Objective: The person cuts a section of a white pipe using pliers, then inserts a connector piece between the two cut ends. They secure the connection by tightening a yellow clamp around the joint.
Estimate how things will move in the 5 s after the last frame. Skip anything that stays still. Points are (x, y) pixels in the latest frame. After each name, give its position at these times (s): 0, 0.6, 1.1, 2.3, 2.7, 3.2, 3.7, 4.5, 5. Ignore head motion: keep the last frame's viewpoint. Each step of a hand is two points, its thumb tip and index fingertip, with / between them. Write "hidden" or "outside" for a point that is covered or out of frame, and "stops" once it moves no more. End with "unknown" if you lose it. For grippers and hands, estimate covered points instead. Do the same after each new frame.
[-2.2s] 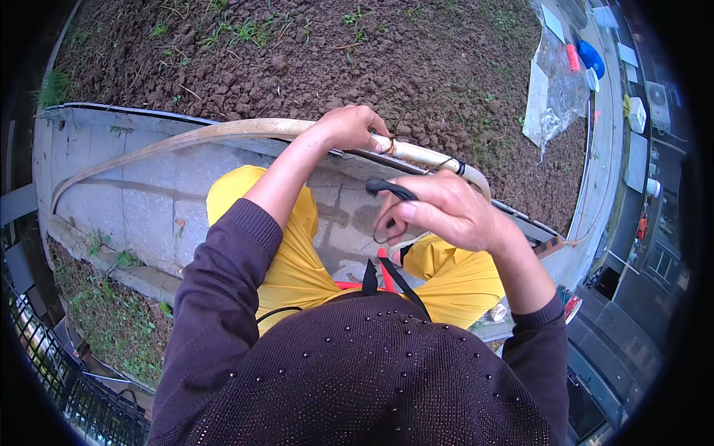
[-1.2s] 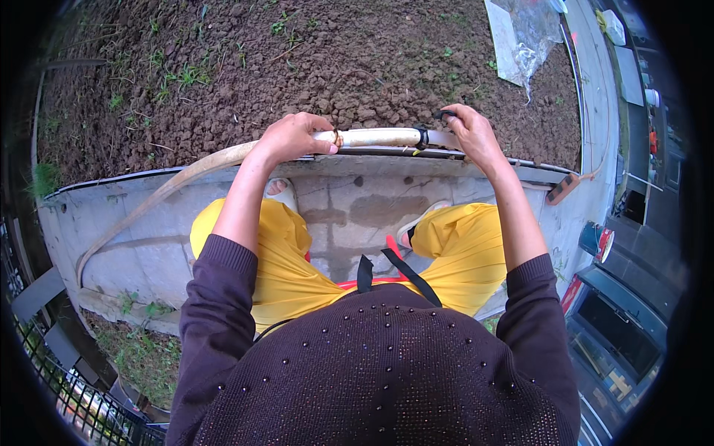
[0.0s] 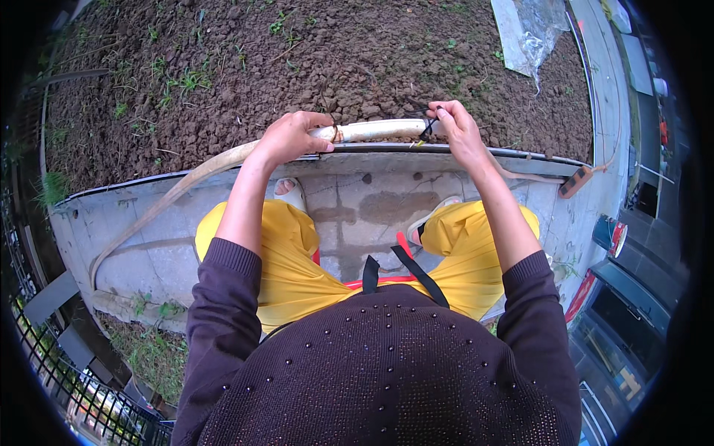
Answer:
translucent hose with connector and yellow clamp: (440, 128) (441, 127) (459, 127) (458, 126) (444, 122) (455, 126) (461, 127) (455, 121) (457, 122)
black rubber strip: (430, 126) (430, 133) (443, 131) (427, 138) (439, 130) (441, 144) (507, 108) (418, 143) (487, 124)
right hand: (438, 109)/(432, 107) (446, 148)/(453, 145) (418, 169)/(422, 166) (425, 156)/(424, 153) (456, 133)/(452, 132) (466, 148)/(464, 148) (589, 106)/(583, 98) (443, 126)/(448, 136) (529, 123)/(523, 120)

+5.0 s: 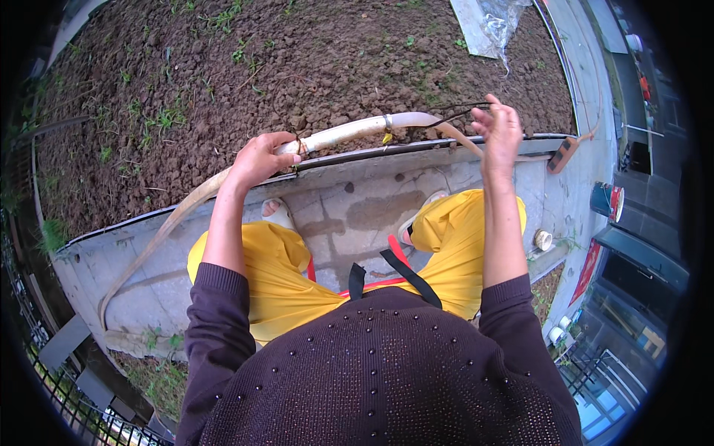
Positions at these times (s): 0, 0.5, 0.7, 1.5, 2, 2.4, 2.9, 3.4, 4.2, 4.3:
beige hose with white pipe end: (210, 186) (210, 185) (211, 183) (209, 186) (210, 190) (207, 190) (211, 181) (211, 180) (215, 168) (215, 167)
translucent hose with connector and yellow clamp: (422, 118) (422, 116) (422, 116) (424, 127) (420, 133) (420, 132) (412, 125) (417, 117) stops
black rubber strip: (452, 114) (561, 154) (544, 175) hidden hidden (487, 177) stops
left hand: (297, 161)/(293, 144) (297, 159)/(292, 141) (297, 158)/(294, 142) (301, 174)/(292, 152) (302, 181)/(296, 161) (302, 174)/(295, 156) (298, 161)/(290, 145) (295, 160)/(284, 147) (287, 161)/(277, 152) (286, 160)/(277, 152)
right hand: (495, 105)/(488, 103) (609, 173)/(605, 170) (579, 166)/(583, 166) (329, 167)/(330, 149) (329, 168)/(335, 147) (312, 144)/(324, 135) (307, 138)/(331, 131) (387, 208)/(380, 207) (349, 302)/(349, 304) (348, 302)/(349, 303)

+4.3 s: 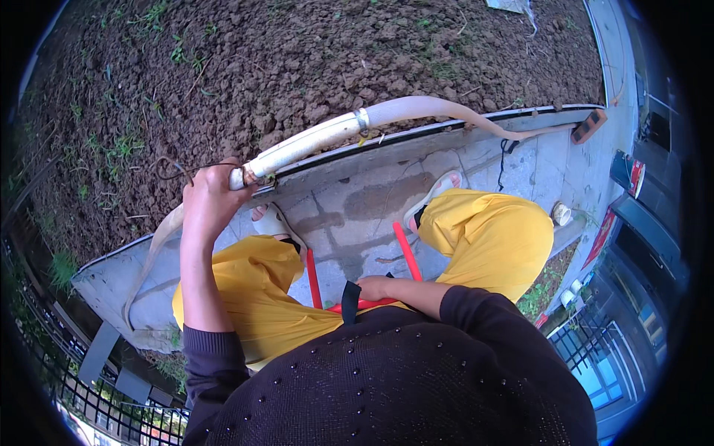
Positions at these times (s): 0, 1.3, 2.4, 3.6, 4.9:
beige hose with white pipe end: (173, 220) (238, 155) (172, 237) (179, 220) (216, 218)
translucent hose with connector and yellow clamp: (415, 106) (365, 90) (428, 133) (412, 113) (420, 145)
left hand: (252, 188)/(240, 176) (232, 183)/(213, 183) (267, 180)/(259, 174) (257, 175)/(248, 163) (277, 205)/(268, 198)
right hand: (353, 296)/(354, 295) (529, 258)/(526, 252) (511, 235)/(508, 225) (532, 196)/(534, 182) (507, 265)/(505, 253)

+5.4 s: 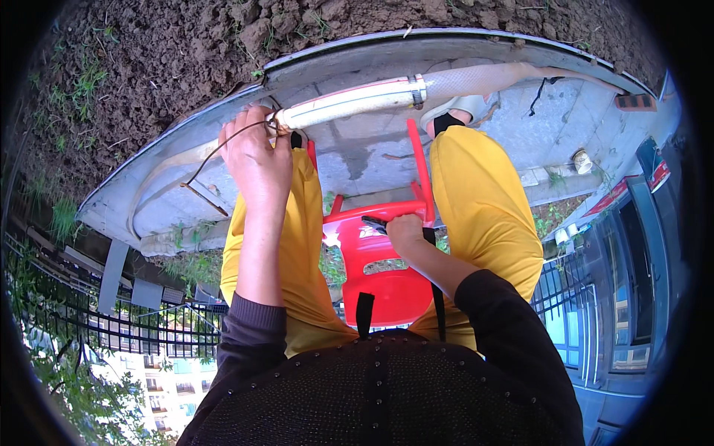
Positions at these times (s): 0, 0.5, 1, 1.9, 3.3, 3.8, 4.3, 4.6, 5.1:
beige hose with white pipe end: (195, 155) (170, 148) (135, 149) (151, 132) (152, 191) (150, 203) (148, 188) stops
translucent hose with connector and yellow clamp: (469, 79) (469, 50) (454, 9) (476, 70) (432, 2) (470, 45) (481, 86) (485, 105) (486, 125)
black and yellow pliers: (377, 224) (375, 212) (373, 84) (218, 259) (356, 156) (302, 153) (275, 177) (278, 174) (299, 251)
left hand: (282, 129)/(270, 117) (267, 107)/(250, 94) (237, 96)/(221, 77) (258, 69)/(244, 48) (231, 110)/(204, 97) (238, 136)/(217, 109) (236, 128)/(224, 89) (235, 136)/(231, 84) (241, 141)/(237, 89)
right hand: (399, 233)/(398, 234) (392, 217)/(403, 208) (385, 149)/(404, 141) (313, 262)/(281, 219) (366, 202)/(352, 189) (336, 194)/(321, 171) (310, 181)/(284, 173) (286, 192)/(250, 143) (335, 255)/(263, 196)

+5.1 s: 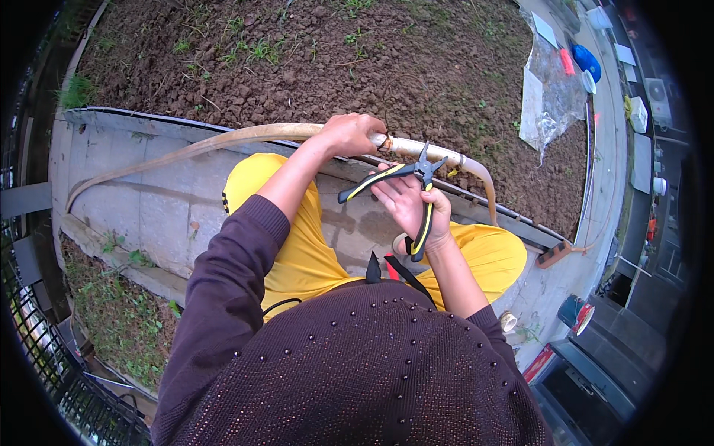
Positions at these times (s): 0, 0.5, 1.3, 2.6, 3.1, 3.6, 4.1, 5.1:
beige hose with white pipe end: (262, 132) (264, 132) (266, 129) (274, 126) (265, 128) (255, 130) (247, 135) (252, 130)
translucent hose with connector and yellow clamp: (477, 169) (477, 168) (477, 171) (478, 173) (477, 174) (481, 179) (486, 186) (487, 163)
black and yellow pliers: (415, 181) (435, 174) (418, 178) (470, 149) (439, 131) (426, 122) (422, 108) (426, 120)
left hand: (372, 152)/(381, 134) (374, 153)/(382, 133) (384, 153)/(383, 132) (378, 151)/(380, 131) (379, 152)/(381, 132) (379, 157)/(380, 142) (378, 160)/(380, 150) (386, 149)/(372, 136)
right hand: (426, 194)/(392, 164) (425, 185)/(419, 164) (422, 203)/(414, 186) (496, 177)/(484, 154) (473, 143)/(453, 129) (452, 118)/(443, 115) (451, 95)/(440, 87) (464, 131)/(463, 109)

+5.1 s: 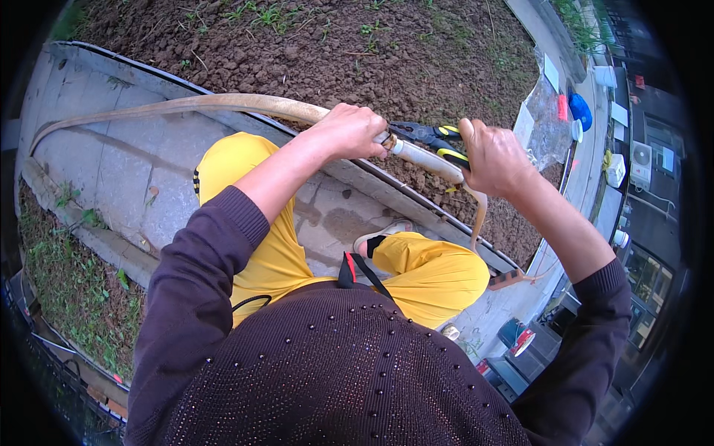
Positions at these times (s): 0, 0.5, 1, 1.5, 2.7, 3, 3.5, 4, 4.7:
beige hose with white pipe end: (243, 101) (240, 99) (245, 101) (255, 97) (252, 102) (251, 101) (255, 103) (260, 107) (248, 105)
translucent hose with connector and yellow clamp: (477, 194) (461, 225) (462, 199) (437, 170) (409, 163) (399, 161) (410, 176) stops
black and yellow pliers: (433, 138) (431, 162) (464, 161) (417, 184) (379, 169) (374, 167) (426, 183) (347, 210) (357, 195)
left hand: (383, 156)/(371, 138) (381, 155)/(372, 138) (377, 164)/(374, 142) (359, 145)/(362, 134) (332, 115)/(334, 103) (334, 112)/(335, 101) (332, 119)/(332, 108) (334, 127)/(334, 118) (335, 129)/(335, 116)
right hand: (467, 160)/(472, 138) (428, 194)/(432, 196) (473, 199)/(468, 172) (429, 197)/(428, 170) (399, 179)/(393, 159) (393, 174)/(387, 154) (418, 193)/(433, 188) (362, 221)/(360, 207) (363, 187)/(364, 180)

